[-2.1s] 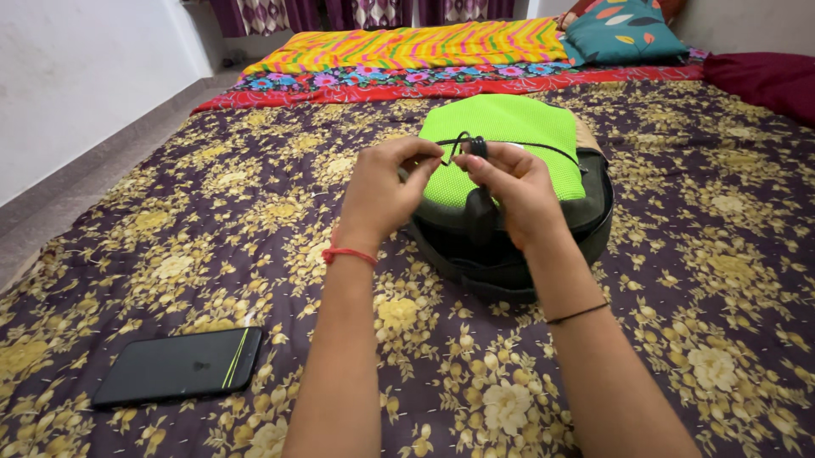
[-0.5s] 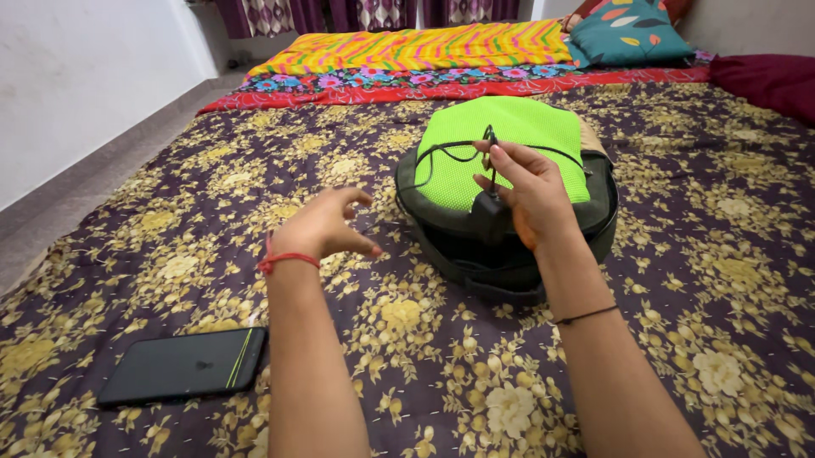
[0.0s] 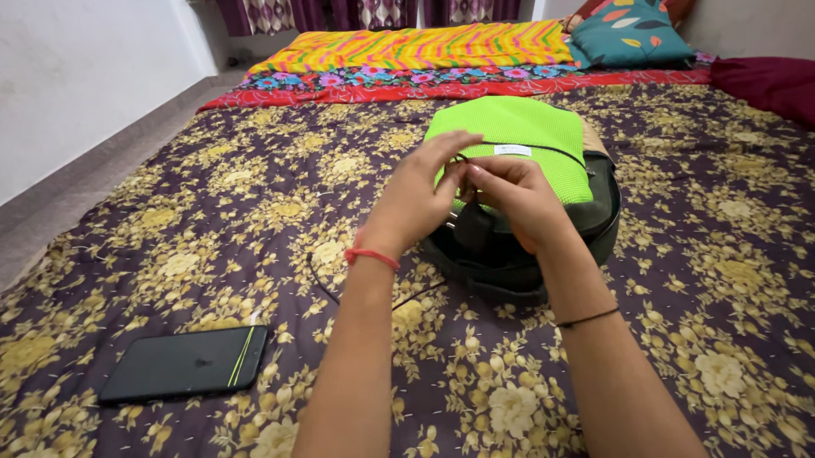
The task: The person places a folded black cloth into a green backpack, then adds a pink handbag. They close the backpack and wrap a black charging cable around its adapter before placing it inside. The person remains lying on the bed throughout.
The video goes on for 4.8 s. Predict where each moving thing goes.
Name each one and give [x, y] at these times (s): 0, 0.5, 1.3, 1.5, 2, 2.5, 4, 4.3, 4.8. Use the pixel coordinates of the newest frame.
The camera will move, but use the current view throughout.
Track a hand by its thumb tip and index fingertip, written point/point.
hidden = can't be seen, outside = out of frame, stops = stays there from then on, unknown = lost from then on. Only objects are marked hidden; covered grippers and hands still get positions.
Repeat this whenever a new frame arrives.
black charger with cable: [472, 225] [482, 227] [486, 223] [488, 222] [496, 233] [485, 242] [490, 248] [490, 246] [490, 238]
left hand: [464, 166]/[474, 139] [452, 180]/[456, 156] [472, 197]/[464, 204] [472, 212]/[463, 212] [484, 211]/[482, 207] [460, 184]/[467, 174] [458, 163]/[461, 163] [464, 167]/[467, 163] [466, 181]/[481, 159]
right hand: [475, 171]/[460, 172] [483, 162]/[473, 167] [522, 141]/[488, 128] [520, 138]/[484, 131] [503, 150]/[478, 138] [480, 173]/[460, 179] [498, 158]/[479, 171] [504, 155]/[485, 167] [516, 147]/[498, 156]

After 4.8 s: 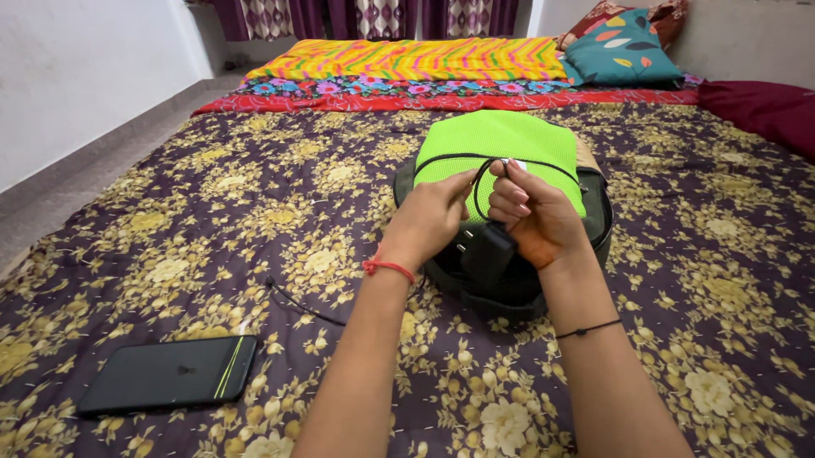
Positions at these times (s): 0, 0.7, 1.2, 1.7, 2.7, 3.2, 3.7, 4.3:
black charger with cable: [488, 252] [490, 239] [491, 234] [496, 236] [487, 261] [489, 270] [483, 247] [493, 237]
left hand: [465, 195]/[479, 173] [481, 203]/[487, 186] [479, 214]/[478, 216] [479, 215]/[480, 219] [460, 188]/[436, 183] [457, 173]/[453, 176] [462, 179]/[463, 192] [478, 230]/[468, 225]
right hand: [515, 163]/[497, 171] [534, 154]/[504, 140] [529, 153]/[505, 140] [506, 159]/[493, 146] [477, 185]/[455, 199] [485, 185]/[456, 201] [512, 158]/[477, 155] [513, 161]/[488, 145]

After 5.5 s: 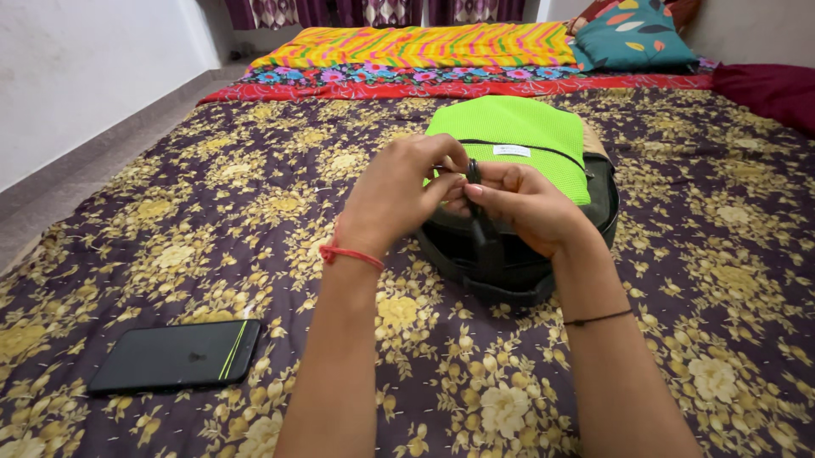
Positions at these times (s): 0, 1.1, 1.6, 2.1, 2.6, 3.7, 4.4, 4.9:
left hand: [460, 178]/[455, 168] [437, 160]/[439, 152] [452, 160]/[461, 155] [473, 178]/[477, 155] [468, 178]/[465, 152] [467, 191]/[469, 169] [486, 180]/[478, 163] [491, 178]/[477, 138]
right hand: [473, 191]/[452, 183] [480, 193]/[449, 187] [501, 182]/[467, 175] [512, 168]/[495, 166] [505, 169]/[491, 169] [500, 169]/[483, 174] [515, 162]/[497, 164] [519, 160]/[501, 157]

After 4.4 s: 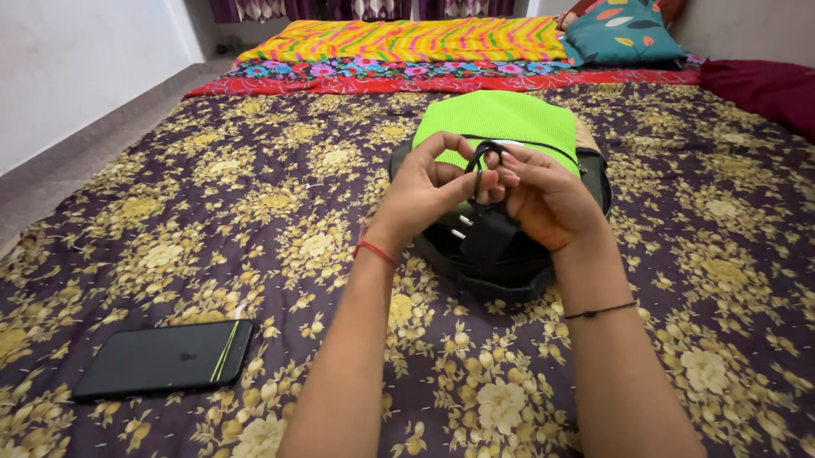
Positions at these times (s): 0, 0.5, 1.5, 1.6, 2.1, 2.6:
black charger with cable: [489, 235] [488, 235] [482, 237] [482, 235] [495, 221] [499, 220]
left hand: [481, 175]/[472, 158] [486, 174]/[471, 133] [415, 125]/[465, 145] [421, 127]/[466, 147] [462, 142]/[484, 152] [491, 166]/[495, 162]
right hand: [510, 156]/[492, 159] [514, 154]/[495, 152] [497, 158]/[480, 162] [497, 156]/[480, 163] [528, 144]/[512, 144] [535, 140]/[520, 138]

